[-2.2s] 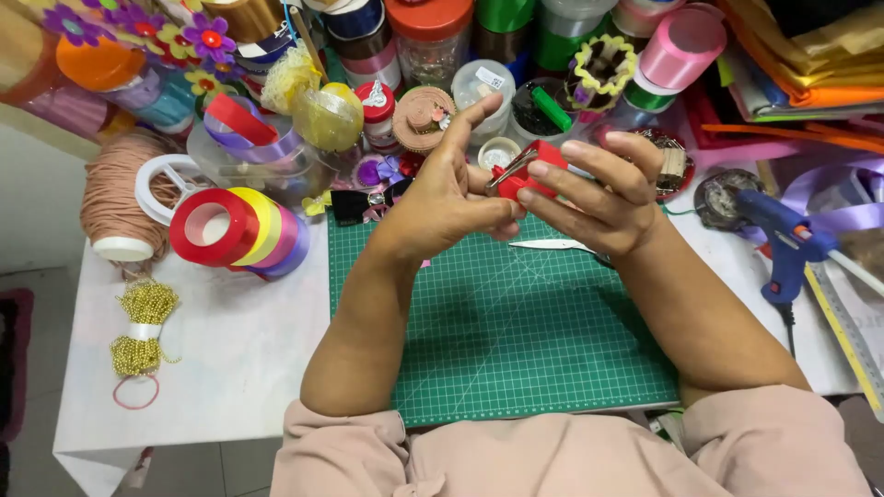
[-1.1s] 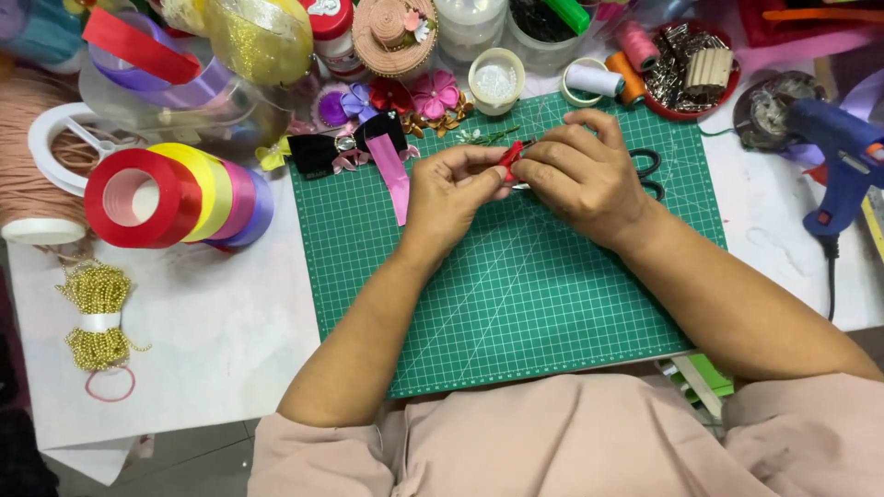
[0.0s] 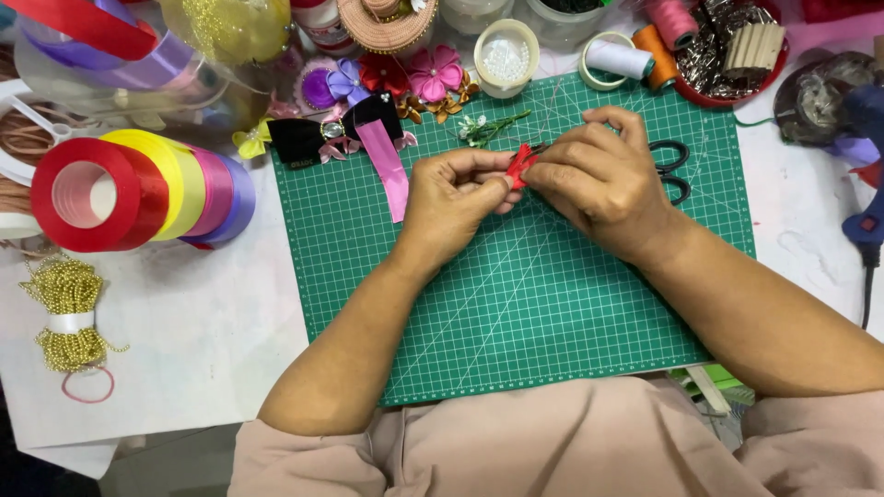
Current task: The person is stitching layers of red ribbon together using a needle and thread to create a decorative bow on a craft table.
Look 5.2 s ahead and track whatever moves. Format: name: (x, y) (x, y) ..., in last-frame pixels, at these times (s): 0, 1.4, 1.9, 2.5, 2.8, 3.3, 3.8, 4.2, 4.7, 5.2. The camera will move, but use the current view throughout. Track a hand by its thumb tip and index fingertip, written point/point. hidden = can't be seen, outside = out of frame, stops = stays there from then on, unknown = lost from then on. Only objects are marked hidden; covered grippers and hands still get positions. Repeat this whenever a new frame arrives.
red satin ribbon strip: (521, 164) (522, 159) (528, 170) (535, 171) (536, 169) (535, 168) (537, 171) (537, 172) (537, 175) (582, 183)
left hand: (514, 181)/(518, 156) (514, 178)/(515, 156) (520, 189)/(524, 168) (524, 189)/(532, 164) (534, 193)/(533, 164) (543, 189)/(533, 166) (537, 188)/(531, 166) (536, 190)/(532, 170) (546, 190)/(537, 168) (539, 179)/(531, 169)
right hand: (524, 168)/(530, 173) (528, 175)/(529, 174) (535, 169)/(535, 171) (537, 166)/(545, 168) (537, 163)/(545, 165) (538, 167)/(544, 170) (542, 164)/(552, 163) (541, 166)/(551, 167) (541, 167)/(552, 169) (570, 142)/(554, 148)

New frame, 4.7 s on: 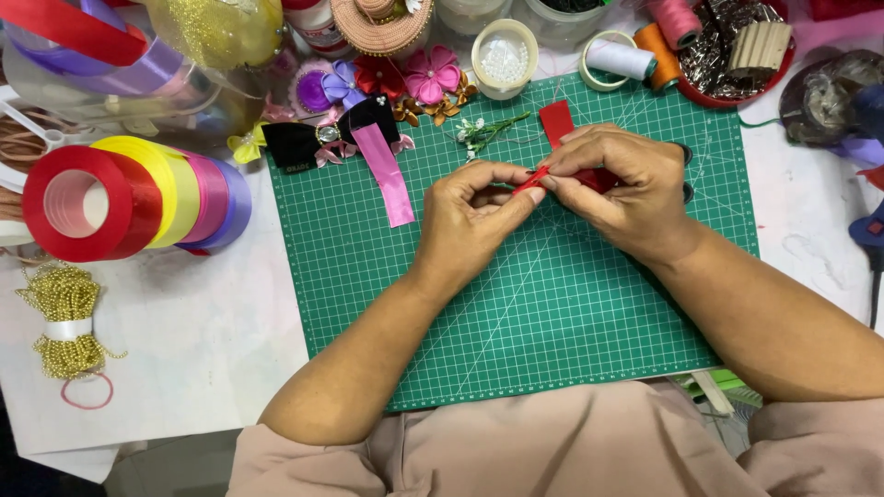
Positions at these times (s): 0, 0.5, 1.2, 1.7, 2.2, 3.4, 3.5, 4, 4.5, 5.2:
red satin ribbon strip: (535, 179) (580, 188) (550, 220) (568, 155) (555, 124) (641, 179) (641, 179) (634, 163) (635, 174) (658, 227)
metal alligator hair clip: hidden hidden (537, 165) (625, 89) (523, 208) stops
left hand: (544, 195)/(535, 172) (536, 184)/(529, 173) (523, 169)/(516, 160) (496, 158)/(493, 149) (481, 142)/(481, 142) (542, 183)/(533, 171) (543, 182)/(535, 170) (529, 174)/(522, 159) (528, 175)/(522, 159) (542, 223)/(547, 210)
right hand: (538, 173)/(549, 174) (568, 146)/(552, 152) (544, 177)/(543, 167) (633, 100)/(642, 100) (532, 191)/(535, 175) (535, 164)/(536, 159) (535, 161)/(538, 153) (550, 148)/(548, 157) (536, 162)/(541, 163) (546, 208)/(536, 199)

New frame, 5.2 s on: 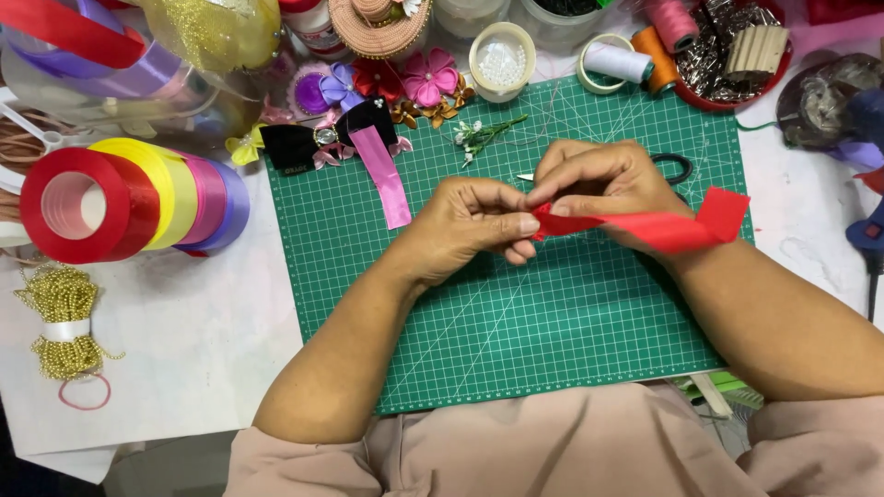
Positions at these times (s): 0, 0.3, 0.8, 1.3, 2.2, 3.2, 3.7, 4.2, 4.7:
red satin ribbon strip: (653, 229) (620, 276) (534, 263) (535, 269) (571, 190) (610, 266) (629, 281) stops
metal alligator hair clip: (520, 209) (520, 209) (520, 209) (520, 209) (520, 209) (543, 140) (533, 150) (531, 148) (532, 142)
left hand: (539, 225)/(544, 211) (540, 235)/(546, 226) (532, 212)/(537, 206) (538, 229)/(545, 220) (475, 152)/(474, 140) (525, 188)/(519, 174) (525, 186)/(522, 183) (526, 185)/(521, 179) (515, 186)/(512, 182)
right hand: (543, 209)/(532, 200) (540, 218)/(533, 215) (535, 204)/(524, 193) (533, 220)/(529, 214) (536, 212)/(542, 189) (533, 191)/(533, 154) (531, 173)/(532, 170) (528, 174)/(531, 172) (531, 167)/(531, 165)

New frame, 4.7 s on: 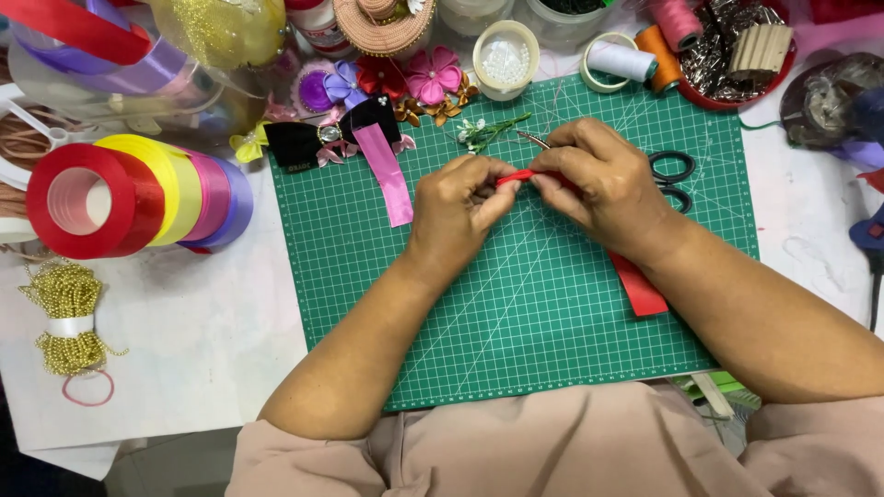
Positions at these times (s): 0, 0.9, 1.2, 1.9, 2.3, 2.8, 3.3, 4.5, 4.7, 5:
red satin ribbon strip: (633, 279) (569, 185) (565, 185) (581, 200) (604, 207) (592, 209) (569, 198) (629, 240) (554, 160) (557, 144)
metal alligator hair clip: (535, 139) (555, 150) (559, 149) (567, 148) (571, 147) (549, 168) (543, 174) (527, 165) (520, 156) (513, 151)
left hand: (517, 184)/(514, 180) (516, 177)/(516, 175) (518, 180)/(517, 176) (521, 187)/(519, 177) (520, 188)/(519, 177) (519, 188)/(517, 178) (518, 187)/(517, 176) (523, 186)/(525, 176) (523, 179)/(521, 171) (517, 174)/(518, 162)
right hand: (533, 165)/(534, 163) (568, 144)/(555, 136) (562, 145)/(543, 146) (553, 146)/(540, 140) (574, 132)/(578, 115) (554, 175)/(562, 149) (546, 173)/(559, 169) (553, 176)/(548, 133) (570, 149)/(565, 114) (560, 175)/(568, 168)

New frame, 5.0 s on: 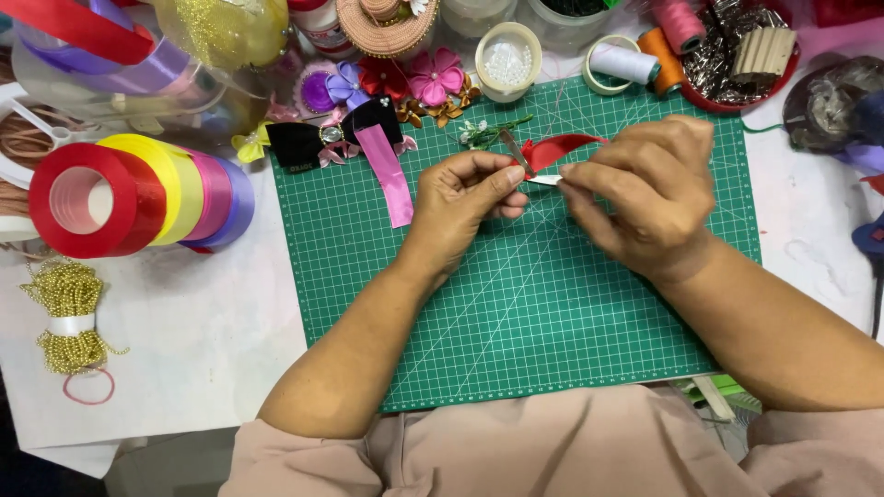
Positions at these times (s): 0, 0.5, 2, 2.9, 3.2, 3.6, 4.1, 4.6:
red satin ribbon strip: (559, 146) (555, 143) (602, 224) (562, 138) (574, 126) (633, 175) (597, 222) (591, 230)
metal alligator hair clip: (515, 153) (520, 154) (555, 206) (509, 146) (518, 153) (523, 194) (521, 195) (516, 189)
left hand: (519, 176)/(520, 164) (523, 178)/(524, 167) (536, 207)/(541, 202) (505, 168)/(507, 160) (519, 169)/(518, 168) (542, 186)/(537, 165) (517, 171)/(514, 156) (518, 168)/(512, 149)
right hand: (562, 177)/(570, 170) (546, 172)/(551, 175) (557, 188)/(560, 190) (600, 153)/(606, 149) (555, 172)/(557, 113) (534, 174)/(538, 160) (536, 188)/(528, 178) (540, 186)/(523, 169)

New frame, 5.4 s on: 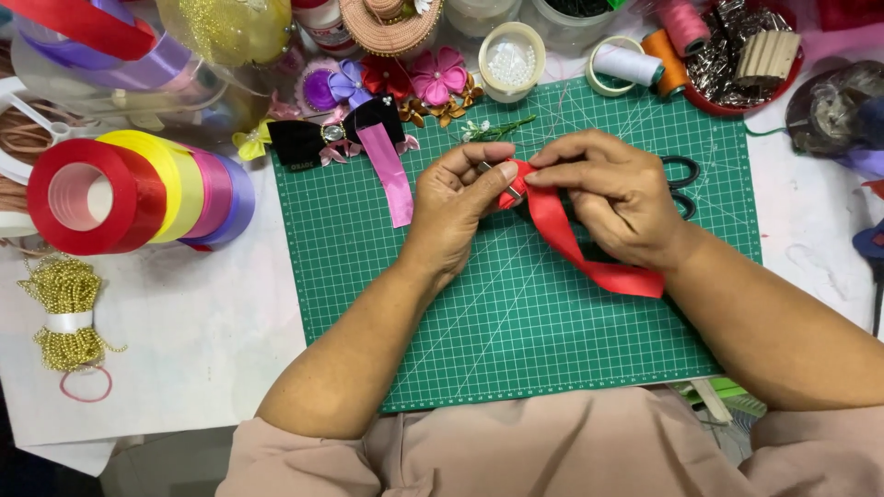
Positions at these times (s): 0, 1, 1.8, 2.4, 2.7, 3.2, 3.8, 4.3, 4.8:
red satin ribbon strip: (564, 242) (564, 243) (567, 240) (568, 236) (572, 230) (566, 227) (565, 229) (568, 232) (539, 213)
metal alligator hair clip: (507, 185) (534, 203) (524, 190) (523, 196) (532, 205) (533, 208) (531, 212) stops
left hand: (511, 167)/(506, 148) (539, 184)/(535, 169) (536, 183)/(530, 158) (536, 185)/(532, 169) (538, 186)/(532, 169) (537, 190)/(537, 175) (523, 183)/(528, 183) (524, 184)/(530, 187) (528, 192)/(532, 198)
right hand: (567, 177)/(534, 180) (534, 195)/(544, 177) (541, 191)/(543, 176) (536, 182)/(541, 175) (538, 177)/(539, 177) (536, 179)/(539, 185) (537, 185)/(548, 193) (537, 179)/(539, 189) (542, 190)/(546, 196)

